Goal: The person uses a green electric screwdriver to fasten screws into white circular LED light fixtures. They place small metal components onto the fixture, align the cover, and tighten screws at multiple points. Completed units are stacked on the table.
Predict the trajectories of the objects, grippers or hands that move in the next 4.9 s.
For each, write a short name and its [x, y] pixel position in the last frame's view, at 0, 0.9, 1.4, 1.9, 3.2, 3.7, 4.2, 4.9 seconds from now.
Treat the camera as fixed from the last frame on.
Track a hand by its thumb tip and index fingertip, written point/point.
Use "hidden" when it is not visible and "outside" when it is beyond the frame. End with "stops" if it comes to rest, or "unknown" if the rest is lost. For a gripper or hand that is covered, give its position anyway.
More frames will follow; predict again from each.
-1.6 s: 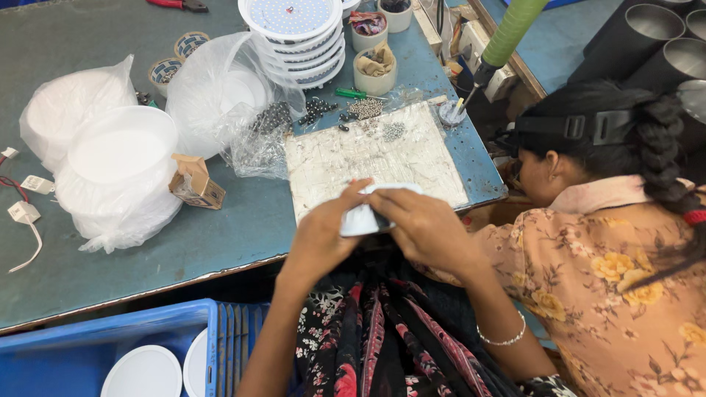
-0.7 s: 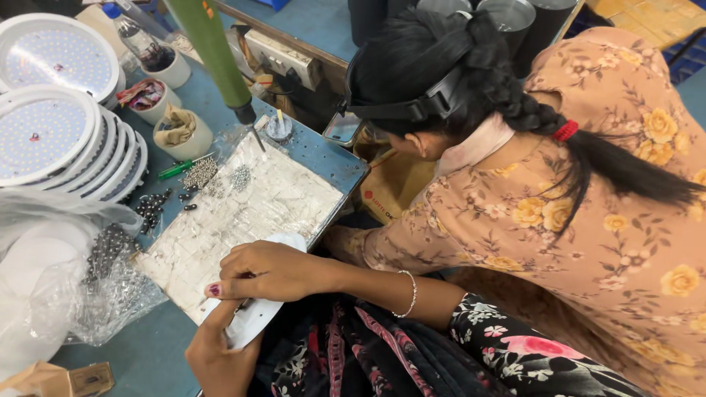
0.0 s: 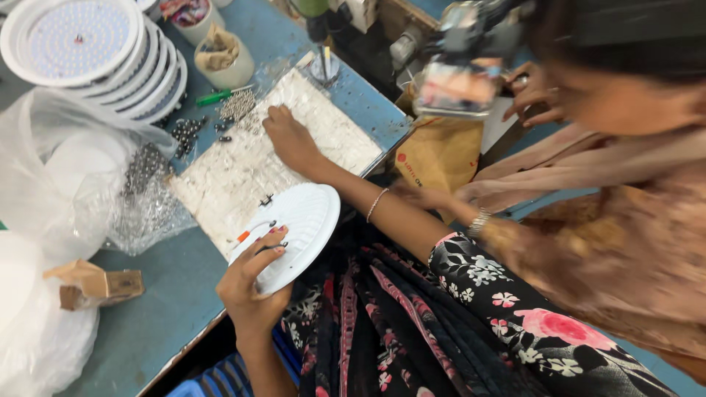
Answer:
white round LED light fixture: [287, 237] [280, 234] [278, 238] [281, 237] [287, 231] [296, 225] stops
green electric screwdriver: [313, 13] [313, 13] [313, 13] [313, 13] [313, 13] [313, 13] outside [388, 112]
left hand: [293, 260]/[275, 247] [300, 251]/[289, 231] [305, 243]/[289, 222] [305, 240]/[290, 217] [301, 235]/[283, 210] [302, 238]/[286, 214] [298, 242]/[285, 218] [299, 241]/[287, 220]
right hand: [278, 135]/[271, 132] [311, 229]/[305, 228] [310, 242]/[302, 239] [311, 240]/[308, 237] [302, 235]/[311, 213] [297, 161]/[299, 157] outside [402, 133]/[325, 77]

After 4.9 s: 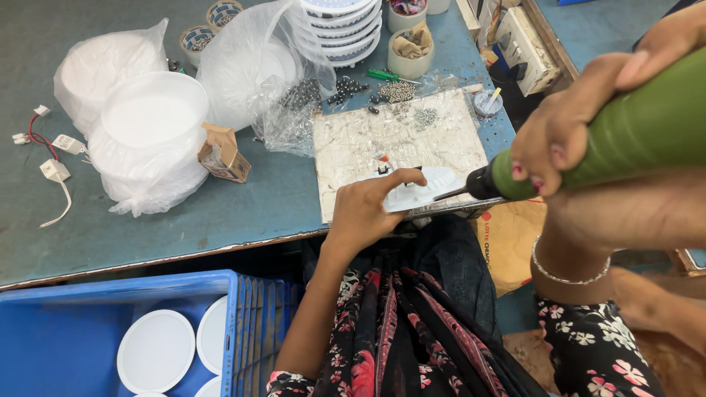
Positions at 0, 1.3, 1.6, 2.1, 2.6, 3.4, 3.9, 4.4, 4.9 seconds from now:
white round LED light fixture: [417, 190] [418, 188] [413, 184] [413, 185] [392, 209] [372, 207] [361, 205] [361, 190] [360, 190]
green electric screwdriver: [612, 132] hidden hidden hidden [570, 100] [449, 74] [389, 61] stops
left hand: [410, 203]/[419, 179] [417, 199]/[421, 175] [418, 194]/[417, 172] [411, 198]/[403, 155] [407, 243]/[433, 222] [366, 212]/[361, 194] [317, 167]/[311, 154] [384, 238]/[348, 184] [387, 233]/[379, 197]
right hand: [703, 127]/[612, 74] outside/[558, 93] outside/[544, 108] outside/[584, 72] [653, 64]/[557, 72] [406, 199]/[405, 183] [376, 205]/[370, 188] [373, 188]/[381, 184] [374, 219]/[376, 211]

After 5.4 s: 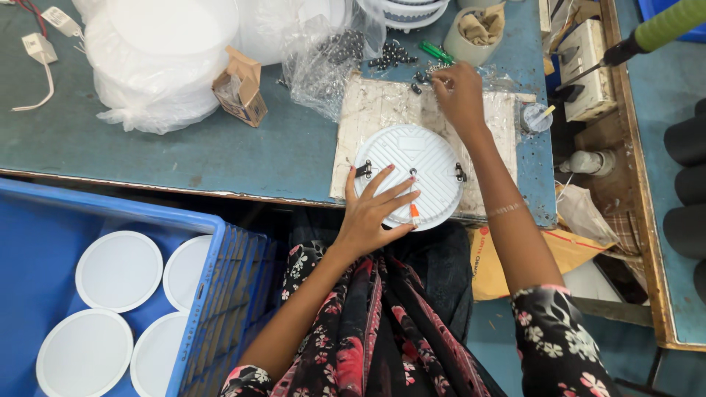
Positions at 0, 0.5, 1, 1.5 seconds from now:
small metal component: hidden [427, 72] [424, 194] [426, 198]
left hand: [413, 227]/[417, 196] [416, 229]/[420, 200] [418, 205]/[417, 193] [418, 198]/[420, 194]
right hand: [433, 81]/[434, 76] [430, 75]/[434, 71] [433, 199]/[432, 189] [432, 203]/[434, 193]

